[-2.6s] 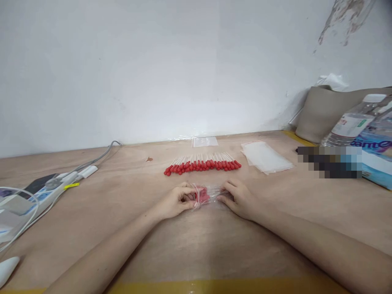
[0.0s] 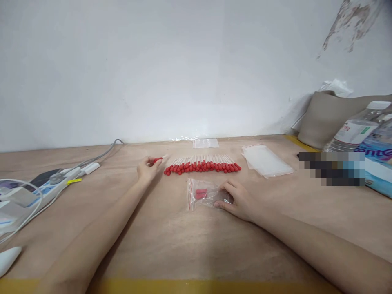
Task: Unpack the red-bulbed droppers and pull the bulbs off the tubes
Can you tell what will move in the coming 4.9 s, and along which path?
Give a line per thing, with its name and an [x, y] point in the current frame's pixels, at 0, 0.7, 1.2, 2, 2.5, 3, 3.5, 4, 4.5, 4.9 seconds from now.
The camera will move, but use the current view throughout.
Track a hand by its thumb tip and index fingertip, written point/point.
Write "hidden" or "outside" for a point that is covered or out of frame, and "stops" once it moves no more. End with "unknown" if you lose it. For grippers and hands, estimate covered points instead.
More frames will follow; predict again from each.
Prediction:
clear zip bag: [209, 195] [208, 195] [211, 197] [209, 196] [209, 195] [208, 196] [211, 197] [209, 199] [215, 202] [219, 177]
bunch of red-bulbed droppers: [159, 159] [167, 168] [168, 167] [168, 167] hidden hidden hidden hidden hidden hidden
bunch of red-bulbed droppers: [206, 194] [206, 194] [205, 196] [185, 182] [182, 152] [194, 151] [216, 163] hidden hidden hidden
left hand: [163, 159]/[159, 160] [169, 172]/[168, 172] [201, 198]/[205, 195] [178, 182]/[178, 176] [181, 155]/[181, 151] [198, 153]/[196, 151] [224, 165]/[219, 159] [197, 206]/[206, 188] [203, 221]/[212, 195] [193, 199]/[195, 178]
right hand: [217, 203]/[220, 194] [217, 204]/[221, 195] [218, 205]/[220, 195] [218, 205]/[220, 195] [219, 205]/[220, 195] [218, 204]/[220, 196] [219, 205]/[220, 196] [224, 210]/[213, 188] [221, 191]/[219, 183] [236, 170]/[238, 172]

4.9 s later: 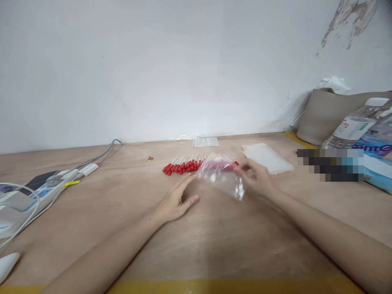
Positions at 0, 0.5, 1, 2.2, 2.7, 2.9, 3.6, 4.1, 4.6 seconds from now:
clear zip bag: [222, 176] [266, 155] stops
clear dropper tube: hidden hidden hidden [206, 187] [203, 190] [204, 190] [210, 178] [209, 179] [205, 178]
red dropper bulb: hidden hidden hidden [195, 186] [193, 190] [193, 190] [184, 180] [176, 179] [175, 181]
left hand: [196, 198]/[197, 177] [197, 197]/[200, 185] [192, 165]/[190, 161] [199, 189]/[201, 184] [199, 187]/[194, 196] [198, 186]/[191, 197] [183, 179]/[187, 185] [178, 181]/[177, 179] [177, 181]/[176, 173]
right hand: [238, 168]/[240, 170] [265, 153]/[274, 148] [215, 180]/[214, 178] [203, 186]/[205, 188] [204, 189]/[207, 193] [204, 190]/[205, 192] [215, 181]/[208, 178] [208, 184]/[205, 183] [203, 188]/[203, 180]

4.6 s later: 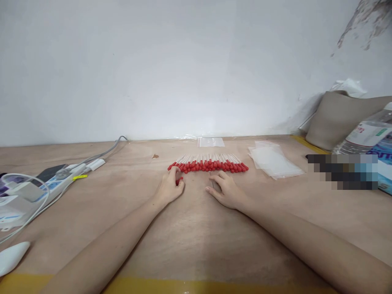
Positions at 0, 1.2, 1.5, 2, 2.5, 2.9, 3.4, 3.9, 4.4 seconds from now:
clear dropper tube: hidden [216, 181] [214, 184] [213, 190] [213, 191] [218, 174] [215, 179] stops
red dropper bulb: hidden [204, 181] [203, 184] [203, 189] [198, 189] [175, 172] [175, 174] hidden hidden
clear dropper tube: hidden hidden hidden hidden hidden hidden hidden [181, 160] [190, 158]
left hand: [181, 180]/[181, 172] [198, 182]/[198, 181] [206, 187]/[208, 179] [207, 188]/[204, 193] [199, 186]/[197, 195] [177, 170]/[181, 168] [183, 172]/[178, 172] [180, 168]/[180, 166] [178, 168]/[180, 164]
right hand: [208, 189]/[208, 180] [214, 185]/[212, 178] [214, 185]/[215, 187] [214, 191]/[214, 193] [222, 191]/[212, 191] [227, 178]/[221, 175] [215, 187]/[215, 182] [215, 186]/[215, 181] [218, 182]/[217, 174]

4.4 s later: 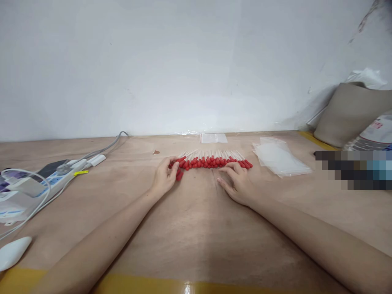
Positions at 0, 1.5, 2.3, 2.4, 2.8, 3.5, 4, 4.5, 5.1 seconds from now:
clear dropper tube: [191, 154] [214, 193] [228, 173] [227, 173] [220, 176] [220, 176] hidden hidden hidden
red dropper bulb: [181, 160] [203, 193] [169, 169] [171, 170] [173, 172] [173, 174] hidden hidden hidden
clear dropper tube: hidden hidden hidden hidden hidden hidden [182, 156] [200, 162] [217, 184]
red dropper bulb: hidden hidden hidden hidden hidden hidden [174, 163] [189, 169] [205, 183]
left hand: [179, 164]/[180, 161] [206, 191]/[204, 201] [175, 168]/[173, 165] [177, 169]/[174, 167] [176, 172]/[175, 169] [176, 167]/[173, 169] [179, 164]/[177, 163] [185, 171]/[186, 169] [201, 186]/[204, 181]
right hand: [220, 179]/[220, 171] [219, 194]/[215, 194] [233, 176]/[229, 177] [231, 176]/[228, 178] [219, 185]/[220, 178] [219, 187]/[219, 179] [219, 188]/[219, 179] [222, 183]/[222, 163] [219, 185]/[216, 182]

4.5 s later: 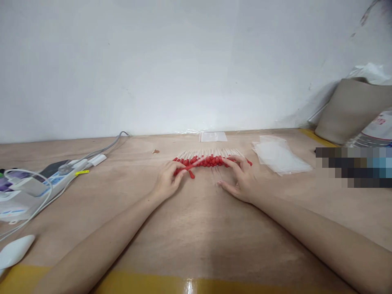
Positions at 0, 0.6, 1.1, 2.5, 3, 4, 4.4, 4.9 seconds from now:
clear dropper tube: [200, 161] [217, 182] [214, 188] [219, 177] hidden hidden hidden hidden
red dropper bulb: [189, 167] [205, 181] [204, 187] [184, 174] hidden hidden hidden hidden
clear dropper tube: hidden hidden hidden hidden [188, 156] [203, 161] [214, 177] [212, 187]
red dropper bulb: hidden hidden hidden hidden [184, 163] [191, 168] [203, 178] [201, 186]
left hand: [184, 170]/[185, 168] [201, 185]/[203, 180] [207, 186]/[205, 189] [185, 174]/[188, 171] [187, 163]/[185, 162] [191, 172]/[189, 172] [199, 181]/[200, 181] [207, 185]/[204, 188]
right hand: [221, 182]/[222, 161] [218, 184]/[215, 180] [218, 189]/[216, 189] [215, 189]/[215, 176] [216, 178]/[222, 182] [219, 177]/[222, 177] [215, 179]/[213, 174] [213, 187]/[216, 191]

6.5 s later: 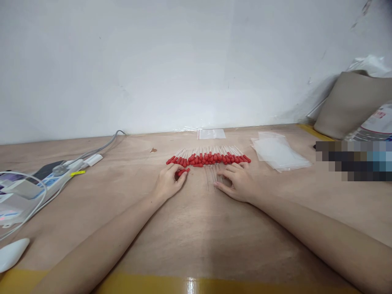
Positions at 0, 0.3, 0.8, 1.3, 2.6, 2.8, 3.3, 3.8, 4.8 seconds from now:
clear dropper tube: hidden hidden hidden [178, 154] [186, 155] [213, 178] [215, 179] [214, 187] [221, 169]
red dropper bulb: hidden hidden hidden [171, 161] [178, 163] [200, 177] [204, 179] [200, 186] [170, 165]
left hand: [186, 172]/[185, 171] [188, 170]/[186, 165] [201, 164]/[201, 163] [171, 166]/[173, 159] [175, 167]/[175, 163] [194, 179]/[195, 177] [206, 183]/[209, 178] [204, 183]/[203, 194] [173, 164]/[173, 156]
right hand: [216, 183]/[218, 177] [216, 184]/[218, 176] [216, 184]/[218, 177] [216, 183]/[217, 177] [220, 175]/[220, 165] [219, 178]/[220, 160] [217, 180]/[217, 181] [218, 188]/[215, 187] [224, 170]/[220, 169]

